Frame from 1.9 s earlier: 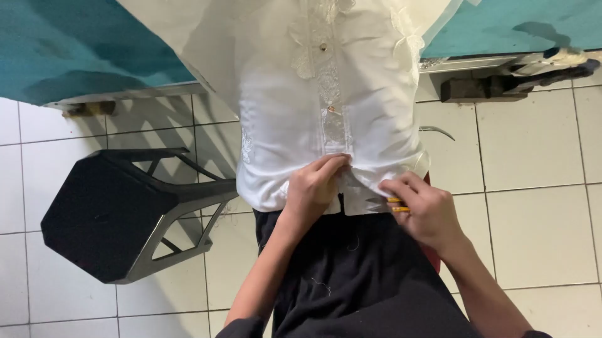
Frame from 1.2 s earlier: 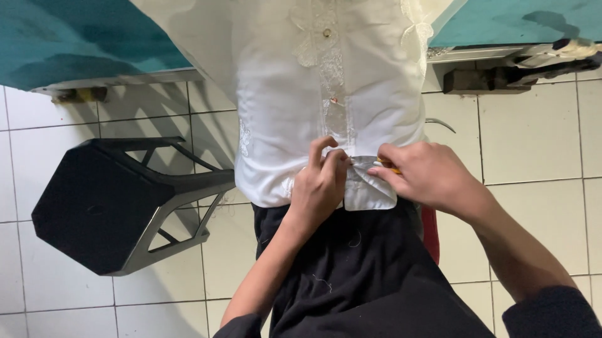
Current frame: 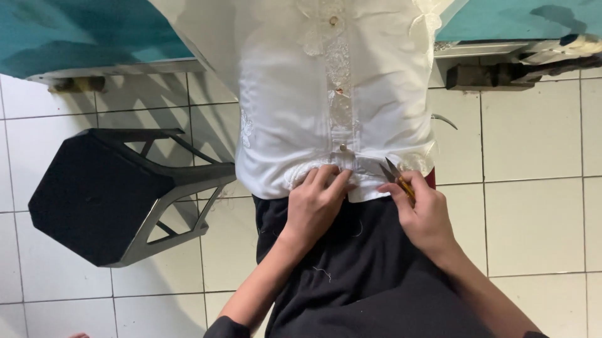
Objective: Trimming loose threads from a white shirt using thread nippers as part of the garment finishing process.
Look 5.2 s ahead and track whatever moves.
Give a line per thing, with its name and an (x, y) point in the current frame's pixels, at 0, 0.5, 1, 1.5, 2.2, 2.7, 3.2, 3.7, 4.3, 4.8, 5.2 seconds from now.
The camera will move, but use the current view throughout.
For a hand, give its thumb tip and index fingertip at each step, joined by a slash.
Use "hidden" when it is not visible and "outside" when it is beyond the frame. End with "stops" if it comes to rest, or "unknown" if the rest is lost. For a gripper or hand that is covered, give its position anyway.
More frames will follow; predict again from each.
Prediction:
yellow-handled thread nippers: (398, 179) (396, 181) (372, 192) (367, 187) (407, 175) (403, 175) (405, 172) (383, 162) (363, 167) (364, 162) (363, 161)
left hand: (350, 179)/(347, 172) (350, 169)/(349, 173) (349, 191)/(347, 192) (347, 191)/(344, 191) (212, 184)/(189, 170) (343, 164)/(340, 157) (339, 149)/(338, 148) (343, 151)/(341, 150) (341, 153)/(338, 153) stops
right hand: (386, 185)/(394, 187) (387, 188)/(392, 188) (368, 198)/(377, 187) (366, 193)/(377, 183) (391, 178)/(396, 173) (386, 178)/(391, 174) (397, 179)/(399, 177) (371, 171)/(383, 165) (356, 181)/(375, 173) (352, 174)/(375, 170) (355, 171)/(372, 171)

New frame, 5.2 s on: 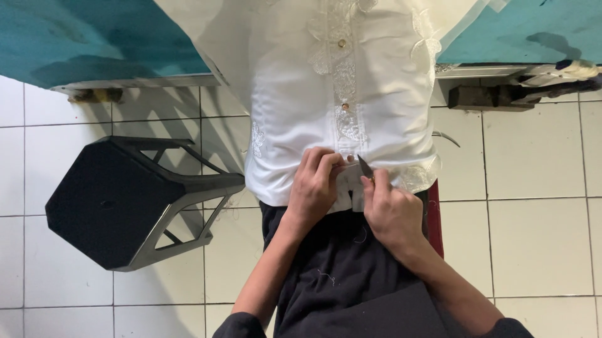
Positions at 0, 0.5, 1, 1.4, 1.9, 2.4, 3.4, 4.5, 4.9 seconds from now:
yellow-handled thread nippers: (367, 171) (346, 171) (381, 180) (405, 142) (403, 125) (398, 124) (344, 147) (390, 124) (379, 139)
left hand: (344, 162)/(341, 163) (332, 159)/(331, 159) (329, 184)/(313, 167) (323, 128)/(312, 128) (334, 129)/(340, 120) (340, 129)/(331, 130) (335, 132)/(323, 132) (349, 137)/(346, 138) (348, 137)/(342, 136)
right hand: (359, 180)/(376, 180) (342, 181)/(359, 178) (375, 185)/(390, 166) (398, 145)/(403, 147) (381, 122)/(402, 136) (379, 128)/(405, 123) (342, 158)/(357, 147) (380, 129)/(385, 136) (367, 149)/(381, 141)

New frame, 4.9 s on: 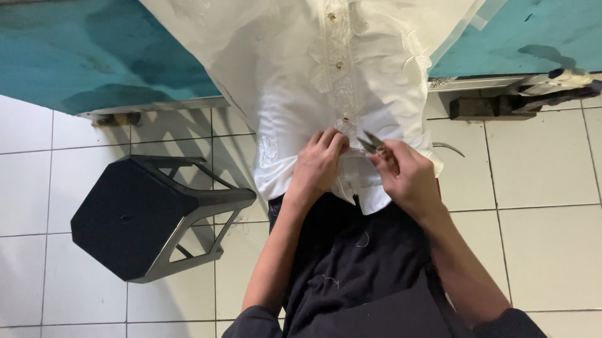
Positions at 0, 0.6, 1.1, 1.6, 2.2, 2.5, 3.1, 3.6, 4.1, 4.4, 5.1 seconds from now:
yellow-handled thread nippers: (378, 147) (369, 155) (367, 157) (353, 158) (386, 147) (385, 147) (390, 165) (384, 162) (369, 154) (367, 154) (380, 159)
left hand: (349, 146)/(344, 146) (345, 146)/(344, 149) (338, 144)/(337, 146) (338, 144)/(337, 145) (357, 148)/(359, 136) (367, 151)/(363, 149) (359, 154)/(354, 154) (354, 160)/(349, 158) (354, 157)/(347, 159) (343, 153)/(343, 156) (344, 177)/(336, 167)
right hand: (367, 157)/(380, 149) (374, 162)/(381, 154) (369, 167)/(379, 158) (354, 166)/(361, 160) (375, 150)/(380, 148) (373, 152)/(380, 149) (380, 171)/(383, 160) (381, 168)/(385, 161) (372, 156)/(373, 160) (370, 158)/(376, 160) (376, 168)/(379, 162)

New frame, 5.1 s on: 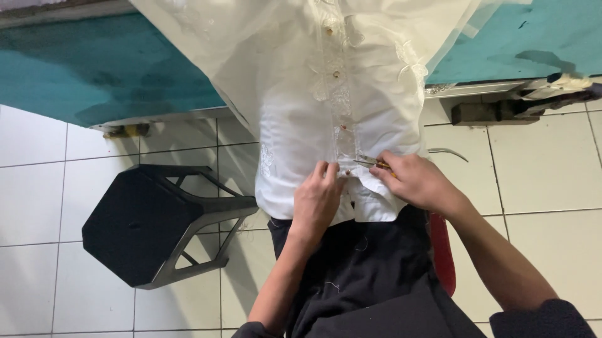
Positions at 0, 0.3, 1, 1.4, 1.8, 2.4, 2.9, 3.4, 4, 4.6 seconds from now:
yellow-handled thread nippers: (378, 164) (375, 166) (353, 189) (349, 189) (344, 185) (380, 184) (398, 153) (397, 146) (388, 194) (393, 207)
left hand: (344, 182)/(335, 172) (335, 180)/(332, 175) (334, 173)/(334, 176) (333, 172)/(332, 176) (332, 173)/(331, 177) (331, 213)/(311, 183) (311, 160)/(302, 173) (313, 151)/(304, 152) (354, 199)/(347, 193) (356, 196)/(351, 200)
right hand: (374, 173)/(377, 167) (371, 175)/(377, 169) (354, 205)/(362, 192) (350, 201)/(359, 190) (345, 196)/(355, 188) (374, 196)/(388, 168) (381, 155)/(394, 163) (376, 149)/(398, 156) (377, 182)/(379, 178) (393, 219)/(393, 194)

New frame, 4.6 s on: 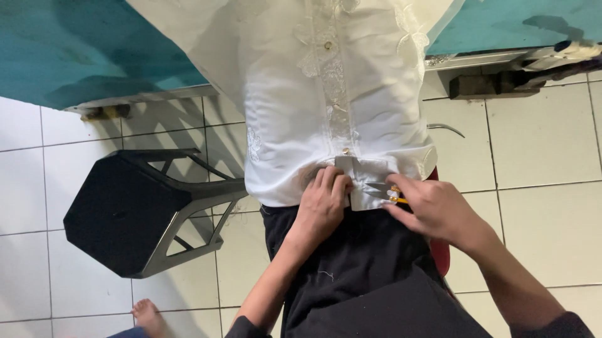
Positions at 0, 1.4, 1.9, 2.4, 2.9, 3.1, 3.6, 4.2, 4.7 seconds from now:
yellow-handled thread nippers: (389, 193) (388, 176) (390, 175) (391, 176) (393, 173) (393, 175) (394, 176) (398, 185) (398, 184)
left hand: (351, 184)/(346, 187) (340, 192)/(339, 186) (352, 196)/(342, 197) (350, 188)/(348, 188) (351, 181)/(356, 182) (348, 183)/(354, 183) (362, 185)/(364, 186) (359, 188)/(361, 184) (372, 190)/(371, 187)
right hand: (390, 206)/(390, 179) (381, 184)/(389, 169) (382, 184)/(389, 168) (385, 186)/(391, 169) (383, 181)/(390, 169) (385, 182)/(389, 170) (385, 182)/(389, 169) (390, 190)/(389, 179) (392, 190)/(388, 180)

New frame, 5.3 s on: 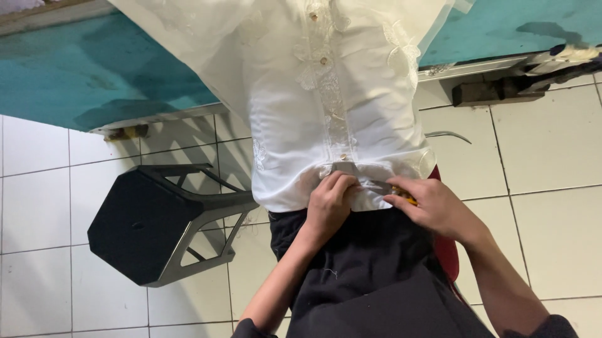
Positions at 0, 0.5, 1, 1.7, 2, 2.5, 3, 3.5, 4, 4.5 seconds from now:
yellow-handled thread nippers: (390, 190) (372, 190) (386, 190) (395, 193) (393, 191) (375, 198) (357, 198) (352, 196) (397, 197) (397, 191)
left hand: (361, 183)/(355, 184) (358, 184)/(351, 188) (333, 194)/(329, 188) (340, 197)/(333, 190) (342, 190)/(337, 192) (332, 193)/(329, 194) (332, 193)/(329, 195) (328, 192)/(327, 197) (262, 202)/(257, 197) (337, 190)/(334, 192)
right hand: (389, 198)/(384, 187) (379, 197)/(382, 192) (387, 200)/(390, 184) (391, 203)/(393, 185) (390, 201)/(391, 184) (375, 211)/(376, 191) (357, 207)/(360, 192) (351, 200)/(360, 200) (391, 216)/(387, 188) (390, 206)/(389, 183)

